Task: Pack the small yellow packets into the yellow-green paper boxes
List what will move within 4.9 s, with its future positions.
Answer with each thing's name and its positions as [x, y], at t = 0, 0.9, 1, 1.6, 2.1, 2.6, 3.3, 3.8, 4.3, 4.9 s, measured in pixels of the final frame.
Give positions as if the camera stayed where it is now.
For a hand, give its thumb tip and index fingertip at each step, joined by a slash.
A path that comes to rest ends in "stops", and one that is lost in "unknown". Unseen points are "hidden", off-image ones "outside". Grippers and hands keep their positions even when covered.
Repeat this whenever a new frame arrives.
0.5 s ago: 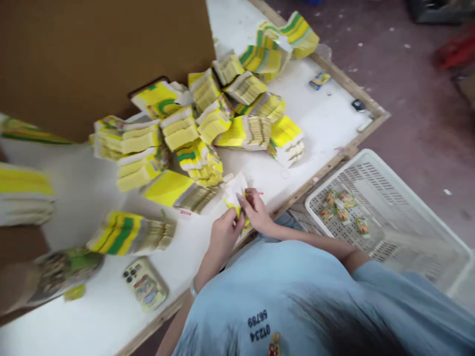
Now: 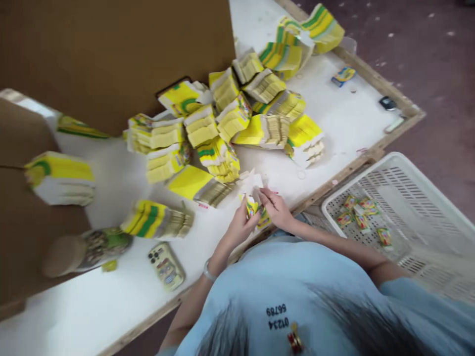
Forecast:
yellow-green paper box: [252, 201] [264, 227] [264, 227] [265, 229] hidden hidden hidden hidden hidden hidden
yellow-green paper box: hidden hidden hidden [251, 196] [255, 206] [254, 207] [251, 207] [254, 208] [254, 220] [257, 234]
right hand: [257, 195]/[250, 197] [262, 208]/[262, 209] [264, 211]/[260, 206] [264, 223]/[254, 212] [350, 182]/[353, 171] [262, 199]/[262, 196] [255, 202]/[247, 194] [257, 204]/[250, 195] [260, 200]/[265, 204] [262, 212]/[263, 215]

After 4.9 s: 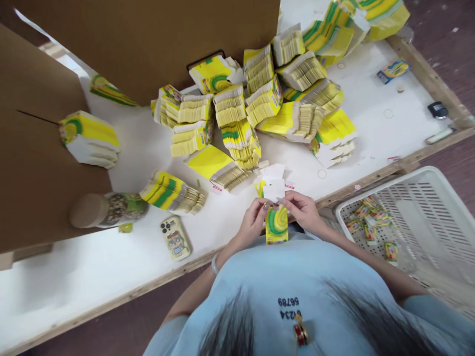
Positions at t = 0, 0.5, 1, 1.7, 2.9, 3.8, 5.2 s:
yellow-green paper box: [276, 222] [276, 220] [317, 218] [383, 214] stops
yellow-green paper box: hidden [270, 188] [270, 188] [270, 199] [274, 198] [274, 203] [282, 221]
left hand: [267, 207]/[271, 202] [273, 207]/[270, 190] [269, 197]/[256, 197] [262, 202]/[257, 214] [271, 207]/[273, 178] [276, 196]/[278, 194] [274, 209]/[277, 196]
right hand: [281, 202]/[279, 205] [278, 218]/[270, 201] unknown

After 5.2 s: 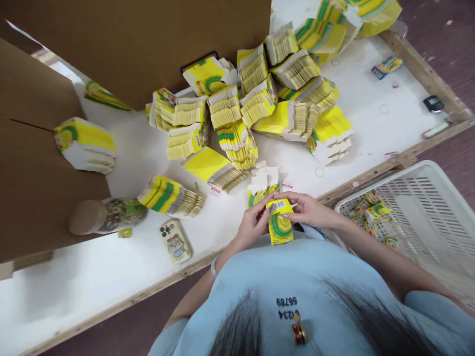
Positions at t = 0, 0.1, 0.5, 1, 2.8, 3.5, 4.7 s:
yellow-green paper box: [280, 222] [280, 222] [281, 221] [290, 217] [356, 216] stops
yellow-green paper box: hidden hidden [260, 193] [260, 200] [267, 187] [266, 216] [276, 222]
left hand: [272, 209]/[275, 195] [272, 210]/[275, 196] [273, 209]/[276, 193] [257, 199]/[255, 192] [276, 203]/[268, 174] [260, 202]/[251, 184] [267, 208]/[272, 198]
right hand: [282, 219]/[270, 201] [283, 219]/[270, 201] [282, 220]/[271, 200] [300, 204]/[287, 195] [267, 187]/[256, 182] unknown

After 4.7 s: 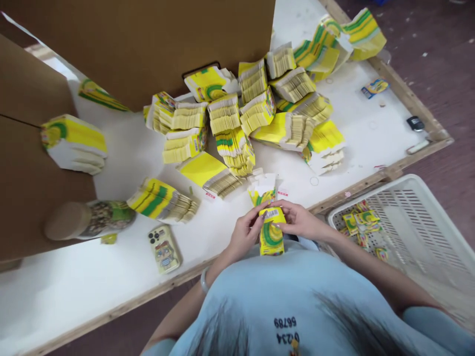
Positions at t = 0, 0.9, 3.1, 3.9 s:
yellow-green paper box: [262, 192] [262, 192] [275, 201] [270, 223]
left hand: [263, 216]/[268, 206] [259, 214]/[267, 204] [277, 219]/[267, 179] [265, 219]/[257, 198]
right hand: [273, 227]/[266, 211] [270, 226]/[261, 211] [274, 194]/[263, 189] [274, 208]/[276, 199]

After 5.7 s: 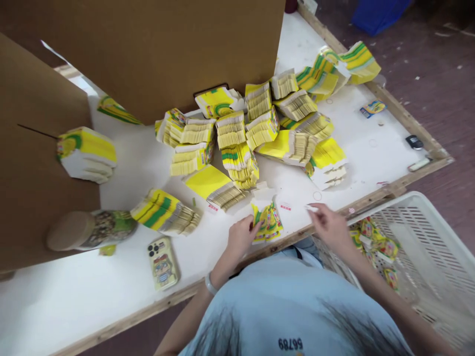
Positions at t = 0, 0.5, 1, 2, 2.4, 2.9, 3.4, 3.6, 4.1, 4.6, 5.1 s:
yellow-green paper box: [264, 218] [269, 218] [270, 213] [274, 240] [281, 248] [283, 246] [283, 245] [276, 237] [263, 215] hidden hidden
left hand: [260, 222]/[255, 231] [276, 232]/[265, 204] [274, 228]/[272, 197] [266, 233]/[260, 212] [274, 235]/[279, 225] [277, 233]/[278, 220] [275, 230]/[280, 222] [267, 221]/[275, 213] [255, 203]/[262, 191] [269, 217]/[256, 227] [251, 219]/[252, 226]
right hand: [310, 214]/[310, 209] [278, 205]/[271, 201] [276, 204]/[266, 202] [275, 226]/[283, 209] [287, 228]/[285, 229] [289, 231]/[290, 221] unknown

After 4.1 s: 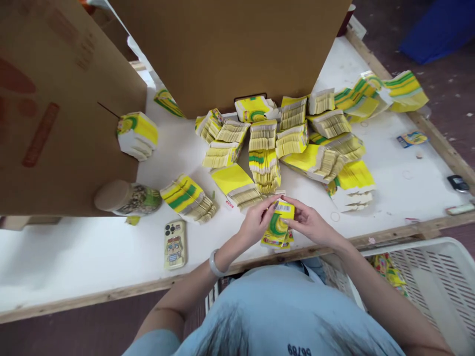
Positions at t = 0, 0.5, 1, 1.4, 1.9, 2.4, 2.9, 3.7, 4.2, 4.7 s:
yellow-green paper box: hidden [283, 227] [280, 223] [288, 221] [287, 215] [292, 219] [288, 219] [282, 232] [280, 242] [282, 251]
left hand: [276, 206]/[284, 197] [283, 224]/[267, 230] [264, 221]/[264, 229] [269, 217]/[267, 219] [285, 236]/[287, 235] [290, 241]/[292, 203] [288, 237]/[291, 202] [287, 222]/[288, 214] [278, 231]/[272, 214] [276, 230]/[282, 220]

